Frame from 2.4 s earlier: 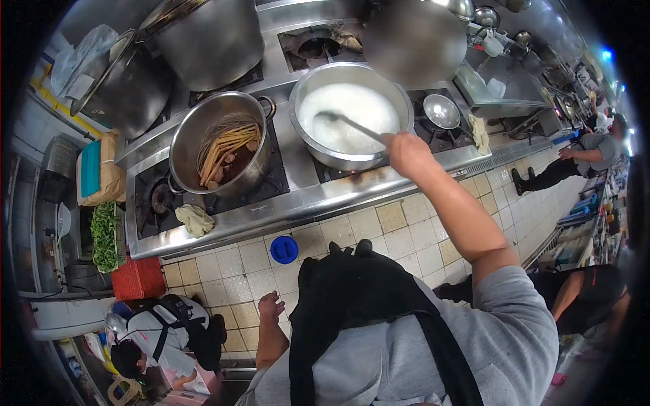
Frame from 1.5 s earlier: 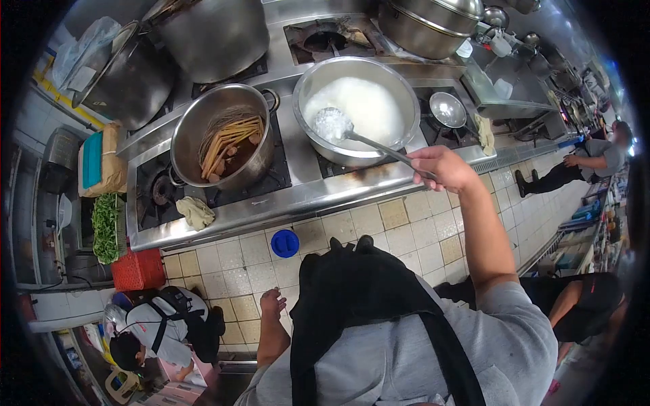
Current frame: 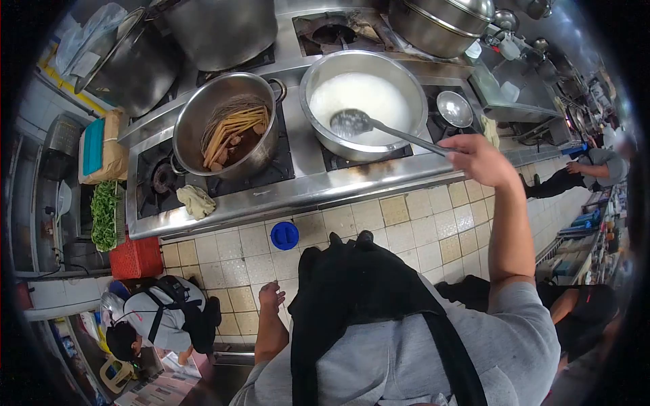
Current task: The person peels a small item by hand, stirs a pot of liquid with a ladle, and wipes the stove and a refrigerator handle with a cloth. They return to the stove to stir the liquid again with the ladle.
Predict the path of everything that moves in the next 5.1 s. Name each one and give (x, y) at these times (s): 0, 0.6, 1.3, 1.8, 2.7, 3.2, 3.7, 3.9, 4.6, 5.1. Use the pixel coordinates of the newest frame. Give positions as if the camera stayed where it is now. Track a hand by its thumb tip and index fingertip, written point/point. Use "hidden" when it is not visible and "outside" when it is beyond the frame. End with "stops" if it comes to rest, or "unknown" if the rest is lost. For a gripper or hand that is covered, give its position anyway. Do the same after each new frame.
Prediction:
long metal slotted spoon: (394, 132) (370, 110) (407, 126) (385, 104) (394, 136) (388, 143) (370, 99) (400, 97) (364, 112) (385, 113)
right hand: (452, 158)/(443, 150) (410, 132)/(405, 129) (453, 139)/(447, 132) (415, 132)/(413, 129) (448, 162)/(441, 158) (429, 153)/(423, 146) (396, 120)/(397, 120) (427, 117)/(426, 117) (402, 139)/(398, 136) (401, 135)/(404, 137)

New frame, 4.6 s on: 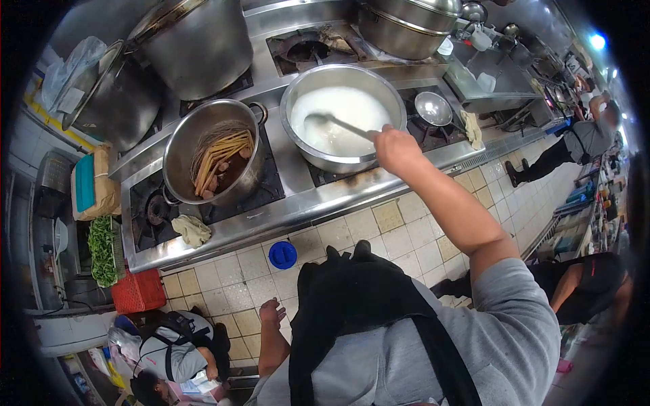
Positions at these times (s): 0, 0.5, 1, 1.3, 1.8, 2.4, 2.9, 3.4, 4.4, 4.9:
long metal slotted spoon: (344, 125) (364, 123) (357, 141) (381, 143) (339, 135) (386, 107) (361, 138) (382, 126) (397, 113) (344, 110)
left hand: (276, 303)/(275, 298) (280, 311)/(279, 305) (277, 299)/(276, 299) (279, 303)/(279, 303) (281, 303)/(280, 299) (283, 301)/(284, 302) (288, 289)/(288, 290) (300, 299)/(298, 299) (268, 274)/(267, 275) (249, 275)/(250, 276)
right hand: (384, 146)/(380, 144) (382, 142)/(386, 144) (392, 151)/(388, 148) (429, 146)/(422, 139) (379, 149)/(375, 148) (419, 114)/(418, 114) (406, 151)/(399, 143) (406, 140)/(404, 136) (433, 150)/(431, 142) (371, 132)/(371, 125)

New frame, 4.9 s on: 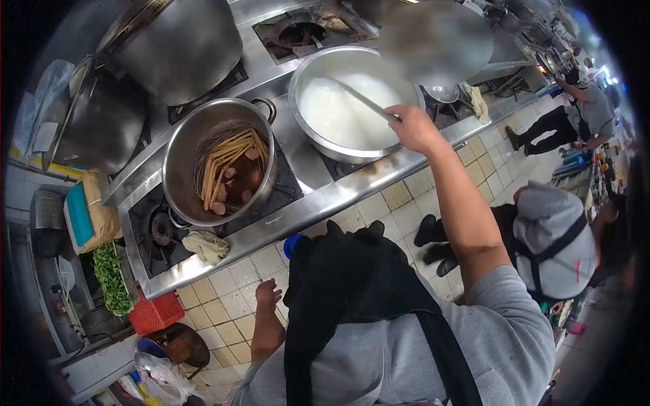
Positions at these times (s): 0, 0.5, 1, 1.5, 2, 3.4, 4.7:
long metal slotted spoon: (363, 98) (391, 146) (355, 121) (409, 98) (381, 134) (415, 117) (418, 141)
left hand: (273, 279)/(273, 280) (272, 280)/(272, 277) (276, 274)/(275, 273) (279, 271)/(278, 272) (277, 268)/(276, 269) (289, 275)/(289, 277) (299, 282)/(299, 283)
right hand: (396, 122)/(393, 112) (438, 162)/(429, 153) (397, 141)/(389, 136) (433, 113)/(431, 111) (429, 156)/(422, 145) (456, 156)/(450, 148) (468, 149)/(458, 140)

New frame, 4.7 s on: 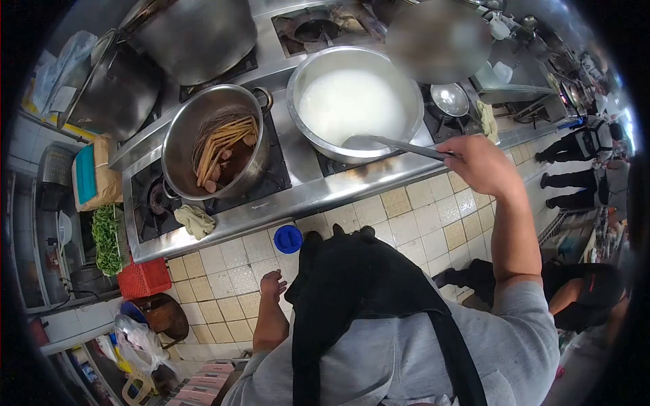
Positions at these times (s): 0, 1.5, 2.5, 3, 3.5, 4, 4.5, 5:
long metal slotted spoon: (400, 145) (356, 139) (371, 145) (411, 143) (408, 124) (401, 151) (363, 147) (354, 103)
left hand: (278, 271)/(278, 272) (259, 265)/(259, 267) (276, 282)/(276, 281) (297, 292)/(296, 292) (304, 309)/(296, 299) (275, 338)/(280, 343) (277, 345)/(279, 343) (288, 332)/(287, 332)
right hand: (452, 160)/(444, 150) (404, 165)/(396, 155) (414, 171)/(407, 168) (449, 186)/(443, 176) (442, 183)/(440, 165) (448, 163)/(443, 146) (403, 142)/(409, 142) (383, 120)/(381, 117)

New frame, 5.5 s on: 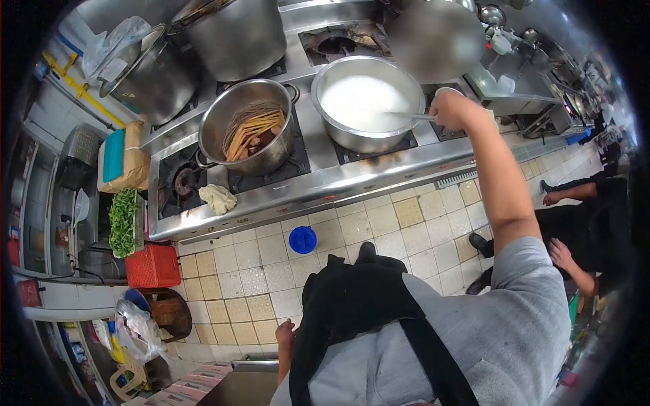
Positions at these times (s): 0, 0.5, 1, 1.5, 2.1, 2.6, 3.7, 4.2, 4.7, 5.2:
long metal slotted spoon: (407, 115) (372, 106) (384, 125) (403, 120) (413, 91) (386, 104) (407, 108) (396, 85) (403, 119) (383, 101)
left hand: (292, 323)/(291, 320) (286, 316)/(286, 315) (305, 331)/(301, 333) (308, 305)/(305, 304) (324, 315)/(322, 313) (319, 318)/(319, 314) (315, 299)/(312, 297) (312, 304)/(309, 304) (294, 300)/(291, 295) (289, 301)/(287, 296)
right hand: (441, 115)/(440, 117) (401, 126)/(402, 125) (409, 133)/(406, 133) (440, 147)/(433, 145) (438, 112)/(436, 108) (405, 108)/(403, 112) (445, 116)/(436, 112) (423, 95)/(422, 95) (441, 124)/(433, 118) (413, 121)/(414, 120)

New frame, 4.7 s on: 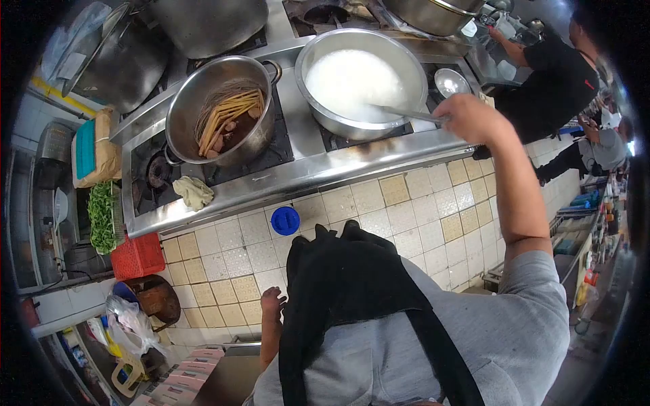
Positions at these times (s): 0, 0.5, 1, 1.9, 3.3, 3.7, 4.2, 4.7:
long metal slotted spoon: (406, 113) (382, 86) (382, 118) (409, 82) (384, 120) (356, 81) (411, 85) (373, 113)
left hand: (280, 290)/(276, 284) (274, 292)/(272, 285) (275, 291)/(273, 286) (278, 284)/(274, 278) (280, 288)/(276, 281) (283, 291)/(279, 286) (287, 293)/(284, 289) (274, 275)/(276, 274)
right hand: (451, 124)/(441, 115) (415, 113)/(416, 112) (411, 132)/(406, 133) (433, 109)/(433, 110) (427, 130)/(421, 124) (388, 102)/(386, 101) (447, 91)/(443, 89) (399, 142)/(399, 128)

